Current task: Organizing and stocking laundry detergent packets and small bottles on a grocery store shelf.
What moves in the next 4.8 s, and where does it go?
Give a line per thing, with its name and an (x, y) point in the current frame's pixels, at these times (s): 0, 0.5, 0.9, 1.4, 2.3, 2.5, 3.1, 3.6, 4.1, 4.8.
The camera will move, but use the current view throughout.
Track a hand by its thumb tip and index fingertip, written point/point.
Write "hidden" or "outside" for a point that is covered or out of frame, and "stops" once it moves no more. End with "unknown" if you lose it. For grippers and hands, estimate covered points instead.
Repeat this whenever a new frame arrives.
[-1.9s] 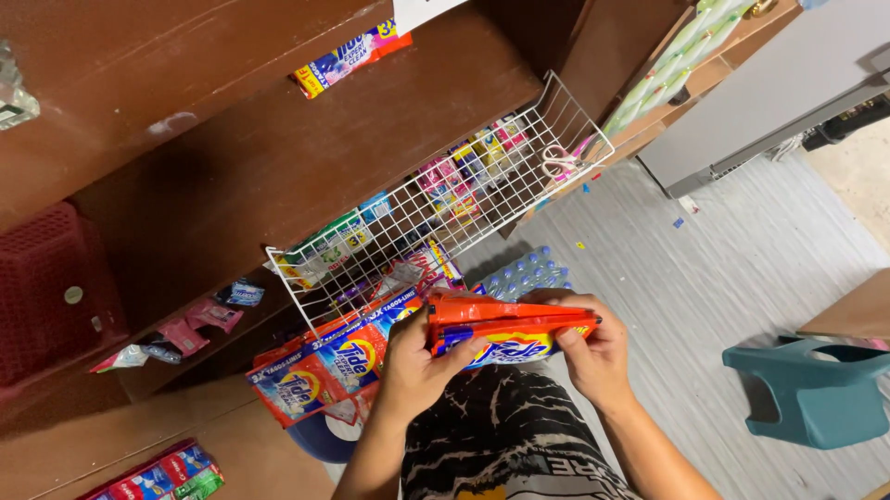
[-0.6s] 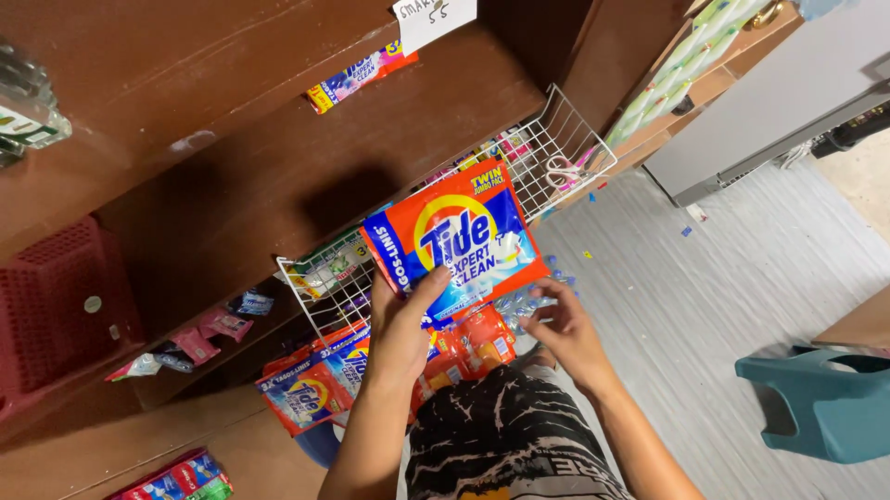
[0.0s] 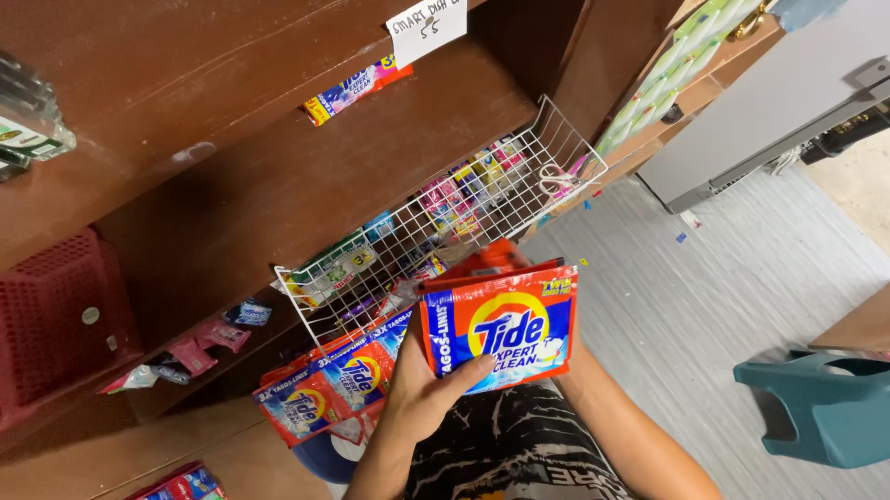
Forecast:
orange Tide detergent sachet strip: (501, 326) (495, 342) (508, 331) (500, 338) (477, 304) (496, 309) (465, 325) (470, 318) (476, 314) (483, 314)
left hand: (492, 361)/(471, 300) (474, 370)/(463, 316) (492, 367)/(439, 293) (439, 414)/(451, 304) (474, 341)/(453, 320) (427, 330)/(431, 300) (444, 318)/(473, 306) (438, 311)/(427, 302) (460, 310)/(435, 288) (490, 322)/(452, 293)
right hand: (527, 274)/(504, 249) (579, 369)/(546, 252) (527, 347)/(548, 262) (531, 359)/(545, 286) (498, 296)/(493, 282) (509, 302)/(520, 258) (462, 325)/(491, 247) (492, 320)/(500, 274) (497, 306)/(494, 280) (511, 287)/(505, 271)

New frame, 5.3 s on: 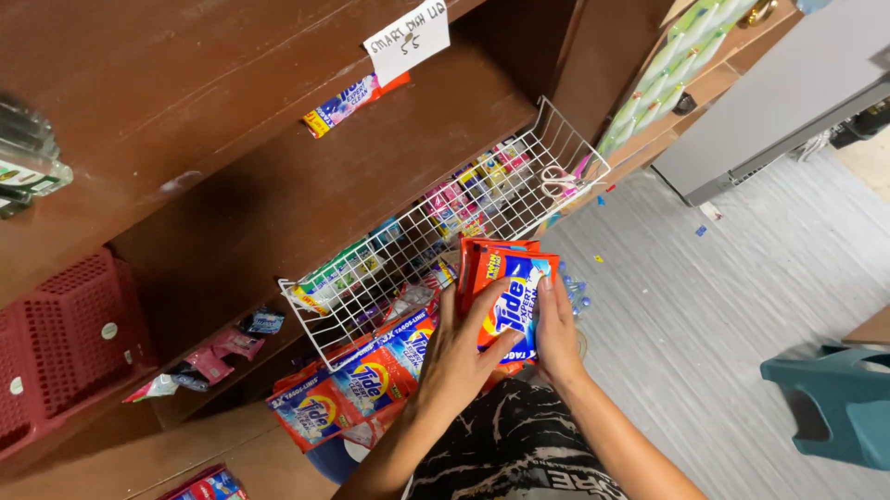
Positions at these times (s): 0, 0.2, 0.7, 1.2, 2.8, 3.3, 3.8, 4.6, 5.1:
orange Tide detergent sachet strip: (508, 300) (508, 304) (500, 286) (487, 106) hidden hidden hidden hidden hidden
orange Tide detergent sachet strip: (362, 383) (362, 383) (362, 383) (362, 383) (362, 383) (362, 383) (362, 383) (362, 383) (258, 447)
left hand: (518, 335)/(494, 270) (517, 347)/(493, 277) (495, 329)/(488, 266) (456, 144)/(494, 101) (462, 181)/(460, 160) (344, 361)/(336, 359) (345, 452)/(334, 448) (305, 434)/(298, 437) (266, 433)/(270, 425)
right hand: (548, 281)/(535, 263) (546, 283)/(532, 261) (538, 278)/(517, 261) (552, 296)/(549, 262) (482, 326)/(464, 324) unknown

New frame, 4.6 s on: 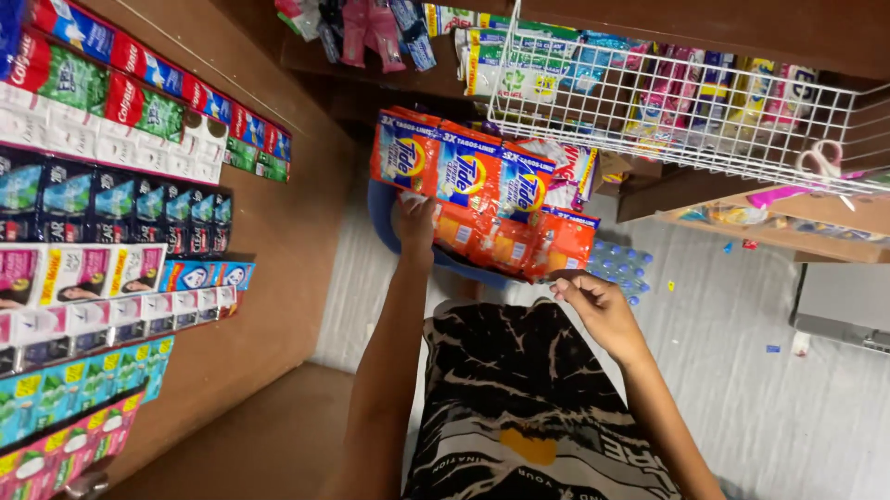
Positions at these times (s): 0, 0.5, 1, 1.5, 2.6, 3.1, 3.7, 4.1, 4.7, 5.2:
orange Tide detergent sachet strip: (466, 172) (479, 183) (471, 187) (500, 203) (552, 228) (548, 268) (517, 218) (547, 223) (610, 284) (571, 258)
left hand: (430, 199)/(419, 195) (404, 166)/(405, 163) (433, 186)/(444, 164) (482, 167)/(482, 146) (536, 250)/(557, 210) (561, 265)/(577, 235) (532, 176)/(544, 173) (521, 158)/(526, 144) (600, 360)/(641, 241) (581, 268)/(594, 213)
right hand: (565, 283)/(557, 289) (545, 273)/(539, 261) (554, 248)/(553, 229) (556, 238)/(545, 221) (628, 260)/(639, 237) (620, 258)/(625, 256) (541, 270)/(549, 239) (674, 267)/(687, 260) (731, 258)/(764, 236) (675, 263)/(732, 226)

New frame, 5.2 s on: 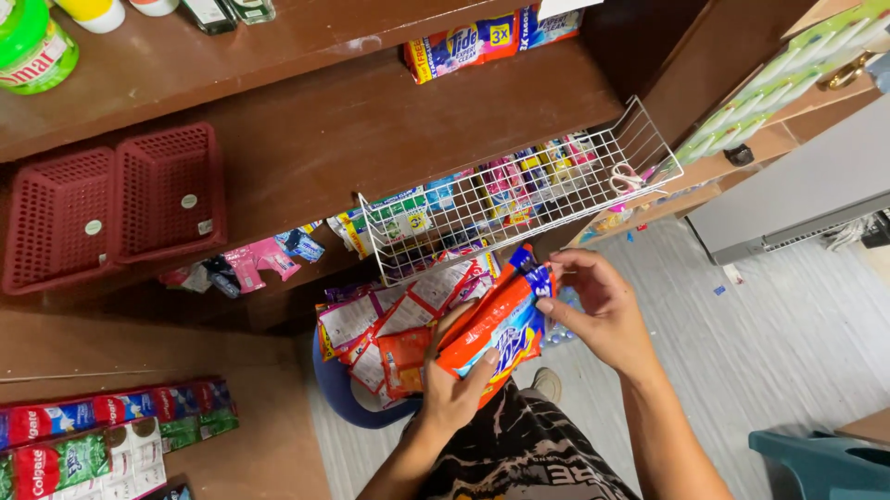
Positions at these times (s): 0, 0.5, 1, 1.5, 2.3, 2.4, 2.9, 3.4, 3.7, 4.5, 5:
orange Tide detergent sachet strip: (496, 331) (495, 332) (485, 317) (475, 293) (447, 296) (444, 295) (497, 304) (506, 336) (511, 339) (507, 328) (516, 317)
left hand: (490, 352)/(470, 308) (483, 350)/(472, 311) (472, 315)/(465, 295) (445, 293)/(454, 281) (400, 287)/(398, 268) (394, 285)/(392, 272) (484, 326)/(470, 292) (496, 333)/(495, 302) (501, 338)/(461, 291) (494, 332)/(485, 304) (477, 343)/(473, 309)
right hand: (542, 306)/(552, 261) (544, 301)/(546, 293) (555, 281)/(562, 261) (534, 317)/(505, 304) (532, 347)/(523, 334) (538, 346)/(529, 335) (544, 312)/(510, 296) (519, 350)/(520, 302) (524, 361)/(520, 310) (535, 316)/(566, 255) (547, 327)/(538, 303)

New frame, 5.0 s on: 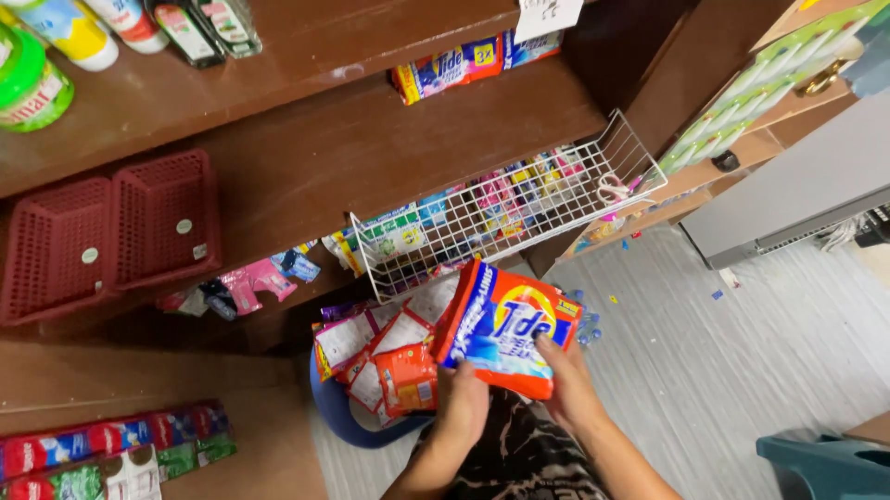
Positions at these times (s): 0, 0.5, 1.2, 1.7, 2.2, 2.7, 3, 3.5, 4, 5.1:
orange Tide detergent sachet strip: (509, 331) (509, 369) (642, 343) (664, 323) (604, 269) (618, 249) (638, 237) (655, 180) (595, 47) (585, 44)
left hand: (471, 358)/(467, 325) (482, 342)/(465, 323) (626, 322)/(617, 302) (640, 288)/(612, 263) (575, 232)/(549, 225) (568, 223)/(554, 228) (609, 217)/(572, 214) (660, 202)/(631, 138) (578, 68)/(607, 6) (552, 47)/(579, 20)
right hand: (540, 339)/(532, 315) (534, 343)/(533, 329) (650, 329)/(651, 297) (670, 294)/(677, 264) (635, 264)/(636, 240) (644, 233)/(631, 218) (657, 210)/(642, 207) (669, 194)/(651, 182) (666, 198)/(649, 185) (629, 228)/(616, 214)

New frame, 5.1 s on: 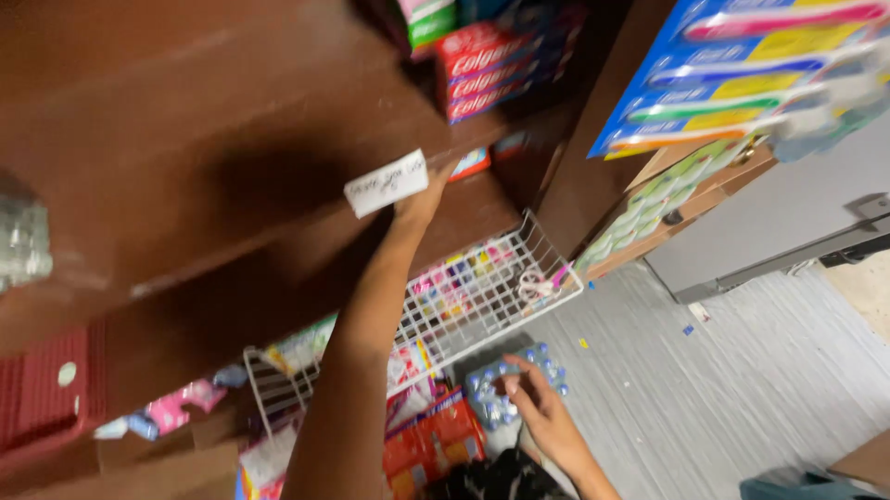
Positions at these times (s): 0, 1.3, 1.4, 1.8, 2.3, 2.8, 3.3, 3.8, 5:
orange Tide detergent sachet strip: (469, 164) hidden hidden hidden hidden hidden (369, 230) stops
orange Tide detergent sachet strip: (428, 444) (428, 444) (431, 452) (422, 452) (449, 439) (494, 452) (481, 435) (431, 416) (486, 443)
left hand: (438, 167)/(457, 143) (367, 478)/(356, 455) (388, 468)/(381, 446) (386, 443)/(383, 429) (399, 448)/(385, 434) (392, 454)/(403, 436) (401, 459)/(409, 433) (364, 492)/(382, 433) (393, 477)/(396, 445)
right hand: (509, 387)/(504, 361) (412, 453)/(404, 444) (435, 429)/(432, 420) (458, 455)/(476, 435) (443, 460)/(442, 450) outside/(447, 498) (470, 481)/(481, 423) (428, 472)/(439, 432) (449, 467)/(447, 451)

